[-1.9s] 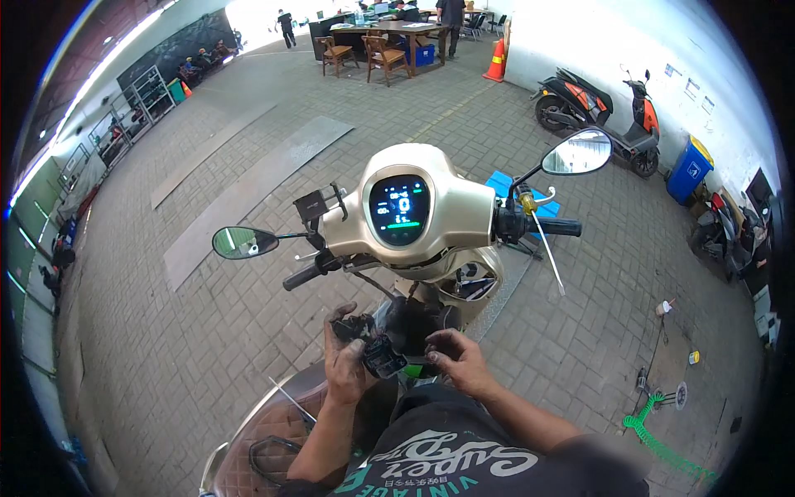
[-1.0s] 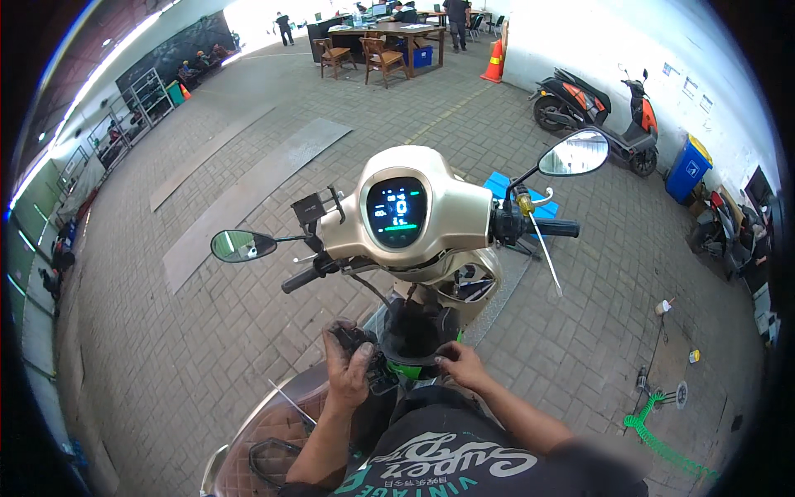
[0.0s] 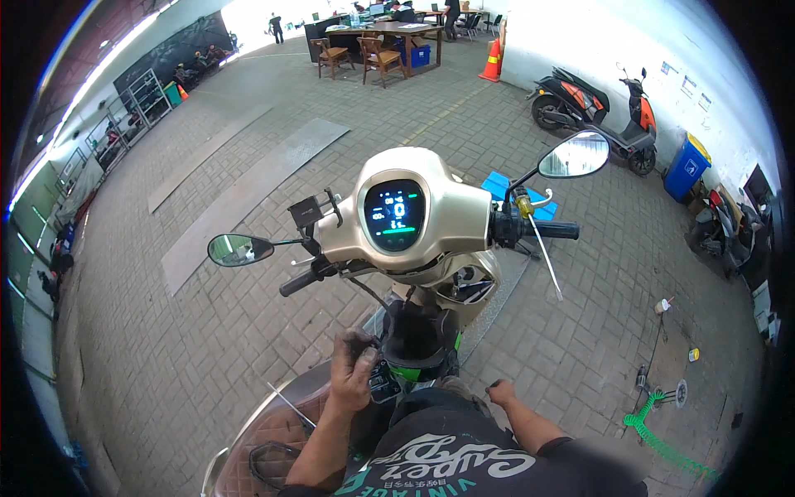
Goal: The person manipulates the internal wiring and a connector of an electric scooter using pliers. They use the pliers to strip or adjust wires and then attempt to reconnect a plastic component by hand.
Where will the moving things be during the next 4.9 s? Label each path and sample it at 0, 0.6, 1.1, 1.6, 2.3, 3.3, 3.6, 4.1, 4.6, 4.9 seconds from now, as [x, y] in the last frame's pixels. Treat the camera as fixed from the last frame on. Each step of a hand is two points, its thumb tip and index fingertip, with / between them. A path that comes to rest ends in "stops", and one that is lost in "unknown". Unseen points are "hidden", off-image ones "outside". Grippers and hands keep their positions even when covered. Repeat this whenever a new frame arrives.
black handlebar switch assembly with cable: [374, 368] [368, 370] [361, 363] [361, 364] [379, 340] [370, 349] [398, 348] [403, 361] [402, 355] [404, 366]
left hand: [368, 352]/[364, 338] [356, 348]/[356, 331] [361, 353]/[351, 336] [363, 353]/[352, 336] [392, 348]/[375, 319] [390, 351]/[363, 323] [388, 338]/[390, 309] [382, 338]/[401, 329] [378, 331]/[398, 325] [396, 341]/[397, 337]
right hand: [486, 389]/[491, 389] [488, 390]/[493, 390] [488, 388]/[491, 388] [487, 389]/[491, 389] [488, 388]/[492, 388] [487, 389]/[491, 389] [463, 353]/[464, 348] [409, 370]/[412, 342] [413, 362]/[417, 343] [412, 377]/[412, 352]

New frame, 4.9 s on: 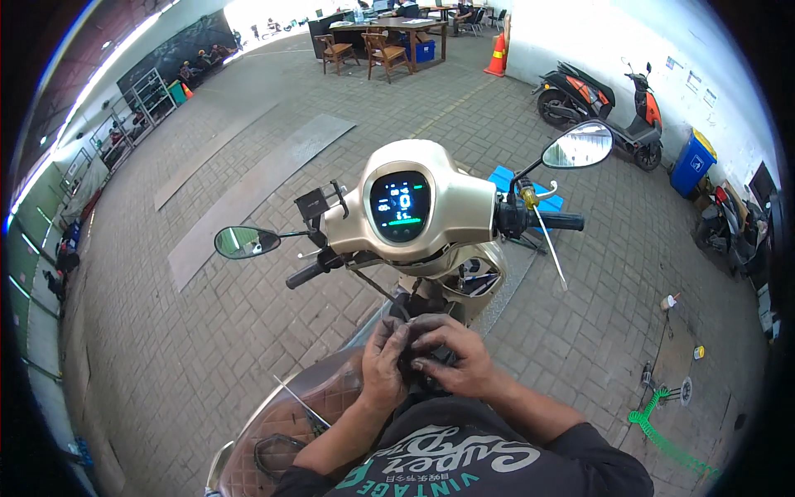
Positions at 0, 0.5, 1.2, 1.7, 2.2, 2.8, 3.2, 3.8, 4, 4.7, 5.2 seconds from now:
left hand: [402, 330]/[403, 326] [399, 334]/[400, 318] [397, 332]/[399, 317] [393, 331]/[393, 316] [396, 330]/[398, 314] [405, 334]/[406, 316] [398, 329]/[399, 309] [397, 333]/[398, 311] [404, 333]/[404, 311] [404, 334]/[403, 309] [396, 331]/[396, 309]
right hand: [418, 366]/[418, 341] [417, 367]/[413, 343] [420, 355]/[419, 334] [413, 363]/[414, 343] [418, 356]/[418, 334] [421, 347]/[424, 331] [418, 355]/[423, 333] [416, 362]/[422, 343] [425, 349]/[426, 330] [427, 346]/[427, 327] [420, 360]/[425, 339]

